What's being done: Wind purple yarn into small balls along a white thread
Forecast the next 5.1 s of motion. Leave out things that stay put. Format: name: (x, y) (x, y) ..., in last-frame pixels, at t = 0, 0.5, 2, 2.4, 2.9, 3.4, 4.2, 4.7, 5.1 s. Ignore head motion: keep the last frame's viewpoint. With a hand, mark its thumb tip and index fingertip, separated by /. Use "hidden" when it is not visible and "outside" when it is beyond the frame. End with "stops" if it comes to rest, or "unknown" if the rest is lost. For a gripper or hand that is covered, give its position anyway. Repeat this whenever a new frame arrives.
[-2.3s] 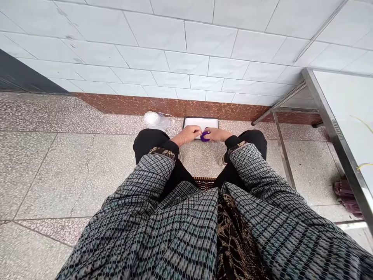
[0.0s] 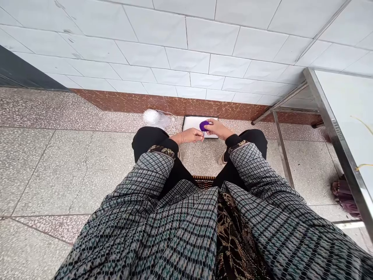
large purple yarn ball: (205, 126) (202, 125) (201, 131) (205, 122) (201, 135) (206, 131) (206, 125) (203, 123) (205, 127)
left hand: (203, 139)/(201, 142) (196, 124)/(196, 127) (196, 126)/(196, 129) (201, 141)/(201, 144) (197, 126)/(197, 129) (202, 140)/(201, 143) (202, 140)/(201, 143) (197, 129)/(197, 132) (201, 139)/(201, 142)
right hand: (203, 128)/(204, 123) (201, 125)/(200, 122) (200, 131)/(198, 128) (202, 124)/(205, 119) (201, 136)/(199, 133) (204, 134)/(206, 127) (203, 127)/(207, 122) (203, 123)/(202, 119) (203, 129)/(205, 124)

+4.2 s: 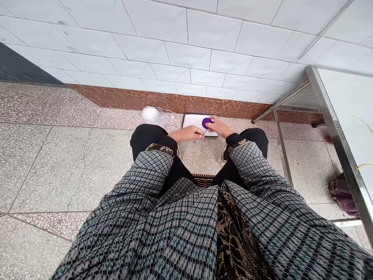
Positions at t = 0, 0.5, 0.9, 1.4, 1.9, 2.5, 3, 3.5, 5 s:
large purple yarn ball: (207, 123) (204, 121) (206, 125) (204, 122) (204, 136) (207, 121) (205, 122) (205, 132) (202, 128)
left hand: (202, 138)/(201, 141) (198, 127)/(197, 130) (201, 137)/(201, 140) (196, 126)/(196, 130) (199, 132)/(199, 134) (201, 139)/(200, 142) (196, 126)/(197, 129) (199, 133)/(199, 135) (197, 124)/(197, 126)
right hand: (204, 125)/(207, 120) (204, 121)/(202, 117) (203, 127)/(205, 122) (204, 122)/(203, 118) (204, 139)/(202, 134) (205, 123)/(208, 118) (204, 122)/(203, 118) (204, 136)/(203, 130) (201, 131)/(200, 125)

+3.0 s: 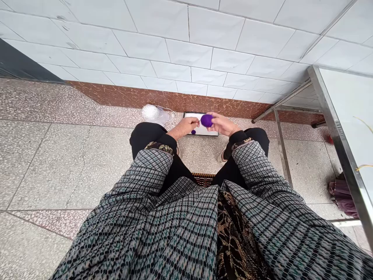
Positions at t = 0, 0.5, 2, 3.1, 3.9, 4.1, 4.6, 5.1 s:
large purple yarn ball: (206, 121) (206, 131) (203, 127) (203, 132) (204, 132) (203, 126) (208, 121) (205, 124)
left hand: (197, 125)/(198, 128) (200, 132)/(200, 135) (198, 123)/(198, 125) (198, 126)/(199, 128) (198, 127)/(199, 129) (197, 125)/(197, 128) (202, 140)/(202, 142) (197, 126)/(197, 129)
right hand: (206, 121)/(205, 117) (205, 135)/(204, 129) (202, 130)/(201, 124) (204, 137)/(201, 131) (202, 135)/(203, 130) (201, 128)/(200, 123) (204, 123)/(208, 118) (204, 125)/(202, 120)

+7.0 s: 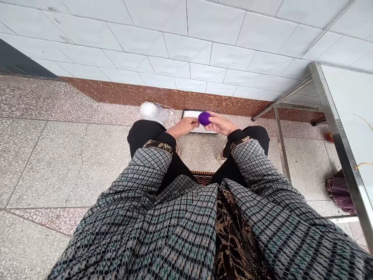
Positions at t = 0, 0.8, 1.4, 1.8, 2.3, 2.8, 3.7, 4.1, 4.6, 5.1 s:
large purple yarn ball: (204, 118) (202, 125) (205, 116) (206, 127) (203, 130) (206, 117) (206, 122) (203, 132) (206, 121) (207, 114)
left hand: (198, 126)/(198, 129) (197, 123)/(196, 126) (198, 126)/(197, 129) (200, 130)/(199, 133) (198, 124)/(198, 127) (201, 134)/(202, 137) (200, 133)/(200, 136) (198, 125)/(198, 127) (200, 134)/(200, 137) (197, 125)/(198, 128)
right hand: (203, 118)/(202, 114) (201, 127)/(200, 123) (203, 117)/(203, 113) (202, 131)/(203, 126) (202, 134)/(199, 129) (204, 119)/(207, 114) (203, 122)/(207, 118) (201, 133)/(200, 128) (204, 124)/(207, 118) (204, 113)/(206, 110)

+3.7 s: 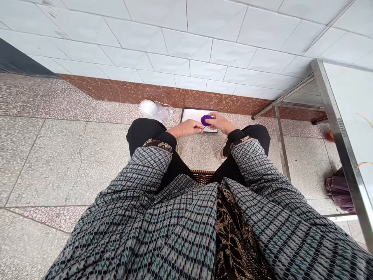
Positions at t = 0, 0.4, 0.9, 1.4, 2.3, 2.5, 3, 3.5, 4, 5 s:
large purple yarn ball: (206, 121) (203, 130) (206, 120) (207, 112) (209, 109) (208, 115) (204, 132) (208, 114) (202, 129) (202, 130)
left hand: (200, 131)/(200, 134) (197, 123)/(198, 126) (200, 133)/(200, 135) (197, 123)/(197, 126) (199, 129)/(199, 132) (201, 135)/(200, 138) (197, 124)/(199, 127) (200, 135)/(199, 138) (196, 121)/(197, 123) (197, 122)/(198, 124)
right hand: (203, 121)/(207, 116) (201, 131)/(200, 126) (204, 122)/(207, 116) (204, 111)/(206, 108) (207, 109)/(209, 107) (205, 114)/(210, 111) (204, 134)/(201, 129) (205, 114)/(209, 110) (201, 132)/(199, 126) (201, 132)/(201, 127)

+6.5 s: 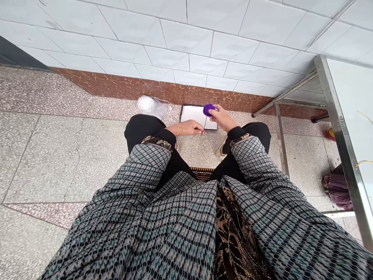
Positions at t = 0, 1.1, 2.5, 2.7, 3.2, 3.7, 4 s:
large purple yarn ball: (209, 110) (206, 121) (202, 124) (203, 124) (208, 116) (202, 119) (208, 109)
left hand: (200, 134)/(201, 138) (199, 126)/(200, 129) (198, 118)/(199, 121) (198, 117)/(199, 120) (201, 131)/(201, 134) (196, 121)/(198, 124) (200, 131)/(200, 134)
right hand: (207, 111)/(210, 108) (203, 125)/(203, 118) (201, 128)/(199, 122) (202, 128)/(199, 122) (205, 117)/(208, 112) (202, 120)/(200, 115) (206, 109)/(208, 107)

